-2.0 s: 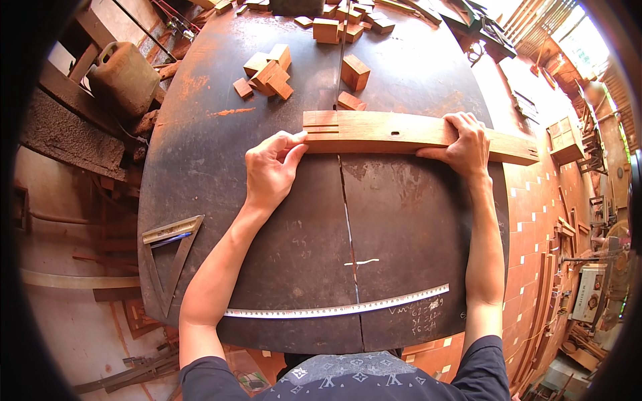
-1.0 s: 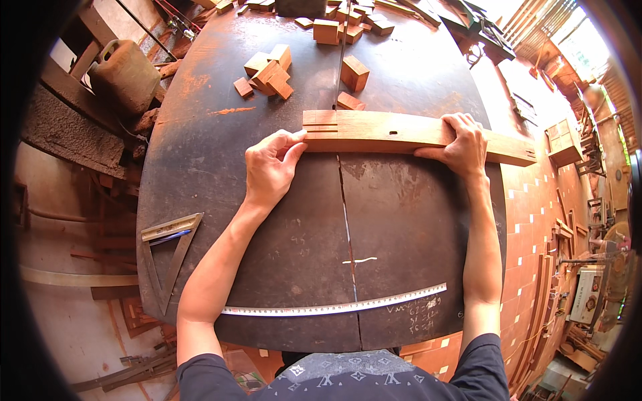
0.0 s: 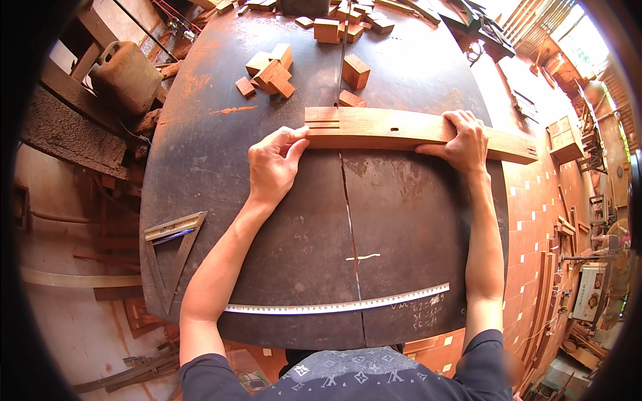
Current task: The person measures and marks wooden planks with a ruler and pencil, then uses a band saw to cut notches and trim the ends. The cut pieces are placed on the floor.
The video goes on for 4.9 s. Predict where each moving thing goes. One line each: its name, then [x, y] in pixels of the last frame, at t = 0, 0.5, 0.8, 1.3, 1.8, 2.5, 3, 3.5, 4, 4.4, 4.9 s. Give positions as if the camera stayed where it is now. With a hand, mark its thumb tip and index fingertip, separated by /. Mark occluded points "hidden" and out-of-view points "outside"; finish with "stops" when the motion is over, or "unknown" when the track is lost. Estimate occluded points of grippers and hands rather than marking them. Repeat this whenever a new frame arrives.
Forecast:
left hand: [304, 139]/[303, 133] [305, 137]/[302, 136] [305, 139]/[303, 134] [305, 135]/[303, 131] [304, 134]/[303, 129] [303, 133]/[301, 131] [304, 131]/[303, 127] [304, 129]/[304, 121] [304, 127]/[304, 124] [305, 127]/[305, 121] [307, 126]/[306, 119]

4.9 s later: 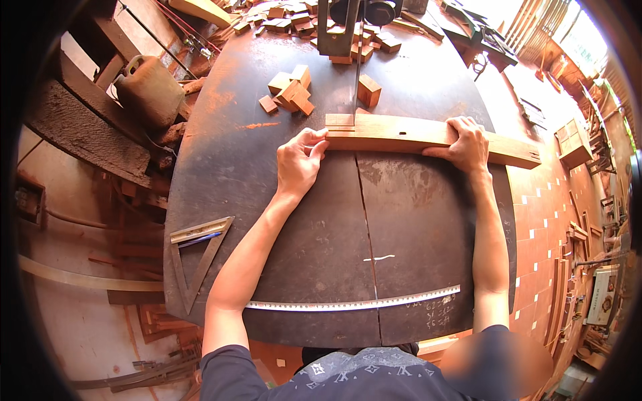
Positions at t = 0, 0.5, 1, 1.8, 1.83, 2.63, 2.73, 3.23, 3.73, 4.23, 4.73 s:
long wooden plank with notched ends: [429, 136] [430, 140] [430, 139] [442, 142] [443, 141] [439, 133] [439, 133] [439, 132] [439, 132] [437, 131] [448, 159]
left hand: [325, 140]/[324, 134] [324, 148]/[323, 141] [324, 144]/[321, 141] [341, 147]/[339, 144] [341, 146]/[338, 144] [340, 139]/[335, 140] [340, 140]/[335, 140] [339, 139]/[331, 140] [337, 137]/[327, 142] [338, 136]/[325, 142] [337, 135]/[331, 104]
right hand: [424, 152]/[450, 125] [423, 155]/[449, 129] [423, 154]/[449, 127] [440, 154]/[461, 128] [440, 154]/[460, 128] [437, 147]/[459, 121] [437, 147]/[459, 122] [436, 147]/[459, 121] [434, 146]/[458, 120] [436, 145]/[459, 119] [442, 174]/[463, 145]

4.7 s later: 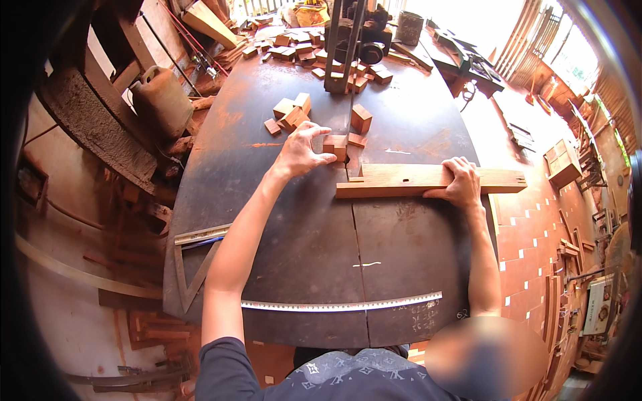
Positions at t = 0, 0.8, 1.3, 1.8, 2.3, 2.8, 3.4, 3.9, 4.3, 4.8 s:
long wooden plank with notched ends: [431, 180] [431, 180] [431, 180] [414, 192] [407, 192] [357, 191] [279, 184] [272, 176] [269, 167] [272, 165]
thick wooden offcut block: [334, 146] [312, 121] [308, 131] stops
left hand: [332, 158]/[328, 130] [316, 141]/[317, 128] [319, 144]/[313, 139] [308, 203]/[302, 188] [308, 203]/[303, 190] [231, 197]/[230, 187] [262, 202]/[260, 164] [250, 194]/[241, 167] [249, 184]/[241, 158] [250, 181]/[242, 155]
right hand: [426, 194]/[445, 167] [421, 193]/[443, 168] [421, 194]/[444, 170] [390, 205]/[411, 178] [501, 185]/[515, 189] [480, 195]/[481, 193] [394, 204]/[393, 193] [373, 196]/[373, 190] [370, 185]/[371, 182] [370, 185]/[372, 182]

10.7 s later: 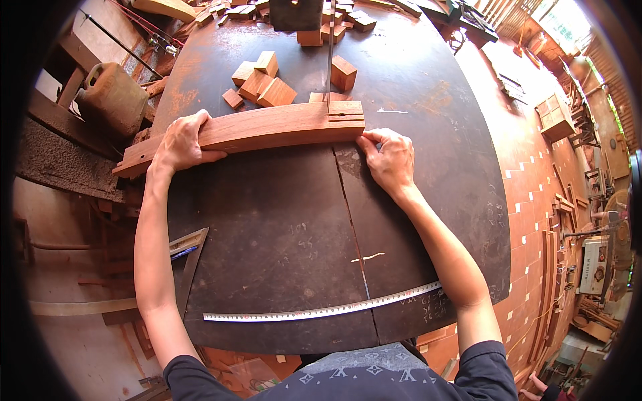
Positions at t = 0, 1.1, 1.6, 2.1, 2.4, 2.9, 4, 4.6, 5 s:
long wooden plank with notched ends: [237, 131] [237, 131] [227, 134] [227, 133] [225, 134] [226, 133] [226, 130] [217, 136] [217, 165]
left hand: [219, 154]/[206, 126] [220, 153]/[205, 127] [208, 156]/[194, 131] [207, 156]/[194, 129] [206, 156]/[194, 129] [208, 155]/[194, 129] [207, 153]/[194, 127] [208, 155]/[196, 128] [208, 180]/[193, 146]
right hand: [360, 138]/[362, 134] [360, 136]/[362, 132] [348, 138]/[351, 136] [346, 137]/[350, 134] [345, 136]/[349, 133] [345, 135]/[350, 132] [345, 131]/[350, 131] [350, 147]/[357, 145] [378, 163]/[382, 165]

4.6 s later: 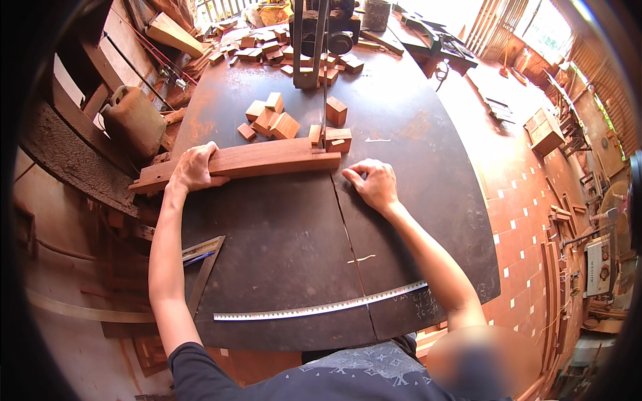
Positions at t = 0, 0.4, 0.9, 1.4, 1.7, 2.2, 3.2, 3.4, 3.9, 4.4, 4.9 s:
long wooden plank with notched ends: [233, 162] [233, 186] [233, 186] [234, 186] [236, 186] [233, 189] [375, 239] [432, 257] [479, 277] [478, 290] [478, 312]
thick wooden offcut block: [340, 136] [340, 136] [340, 136] [341, 135] [356, 135] hidden hidden hidden hidden hidden hidden
thin wooden offcut: [337, 145] [337, 145] [337, 145] [334, 149] [350, 147] hidden hidden hidden hidden hidden hidden
chunky wooden cube: [336, 111] [336, 111] [336, 111] [336, 111] [336, 111] [334, 86] hidden hidden hidden hidden hidden
small flat wooden block: [334, 131] [334, 131] [334, 131] [334, 131] [334, 131] [330, 100] hidden hidden hidden hidden hidden
left hand: [224, 178]/[214, 154] [224, 198]/[213, 168] [226, 199]/[212, 176] [225, 200]/[210, 177] [226, 201]/[211, 176] [226, 200]/[211, 177] [404, 268]/[375, 232] [472, 290]/[440, 260] [503, 311]/[506, 291] [437, 313]/[444, 296] [446, 298]/[460, 285]
right hand: [345, 172]/[351, 171] [368, 183]/[372, 185] [372, 162]/[379, 146] [342, 151]/[337, 127] [355, 147]/[350, 133] [348, 102]/[354, 80] [469, 283]/[486, 244] [484, 315]/[519, 292] [478, 351]/[479, 349] [468, 364]/[481, 348] [450, 385]/[453, 367]

